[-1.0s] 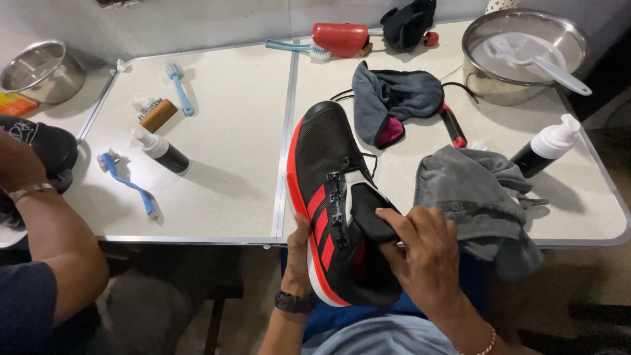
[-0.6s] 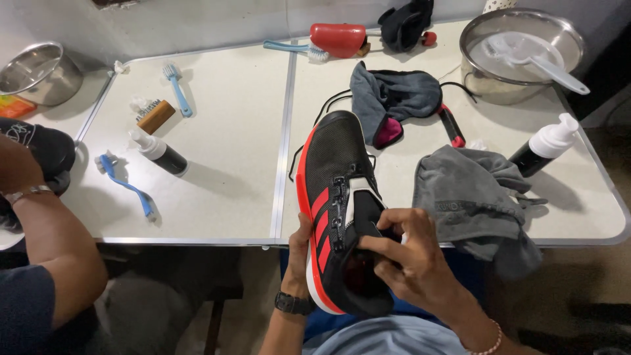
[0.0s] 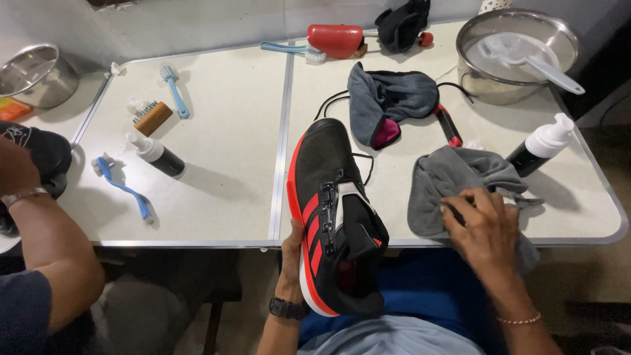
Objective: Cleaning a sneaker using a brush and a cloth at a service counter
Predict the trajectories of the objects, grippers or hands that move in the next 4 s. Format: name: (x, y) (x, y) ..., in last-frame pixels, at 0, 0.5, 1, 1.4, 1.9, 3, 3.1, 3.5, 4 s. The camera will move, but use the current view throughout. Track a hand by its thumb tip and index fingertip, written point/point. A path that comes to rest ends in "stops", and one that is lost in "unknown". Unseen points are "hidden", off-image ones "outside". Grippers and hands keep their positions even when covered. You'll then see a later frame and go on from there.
black and red sneaker: (335, 219) (349, 227) (337, 239) (360, 230) (356, 228) (357, 214) (354, 213) (350, 203) (350, 207)
gray cleaning cloth: (468, 192) (503, 201) (334, 211) (341, 193) (336, 191) (370, 159) (370, 156) (380, 169) (411, 174)
left hand: (296, 216)/(333, 212) (316, 231)/(343, 221) (312, 236)/(333, 217) (354, 246)/(343, 209) (349, 216)/(351, 219) (329, 195)/(320, 197) (333, 204)/(320, 196) (381, 239)/(358, 245) (379, 237)/(350, 236)
right hand: (447, 210)/(447, 201) (571, 175)/(573, 163) (350, 244)/(364, 191) (365, 173)/(384, 142) (353, 199)/(359, 180) (385, 165)/(393, 155) (392, 157)/(395, 159) (415, 204)/(430, 194) (490, 162)/(470, 158)

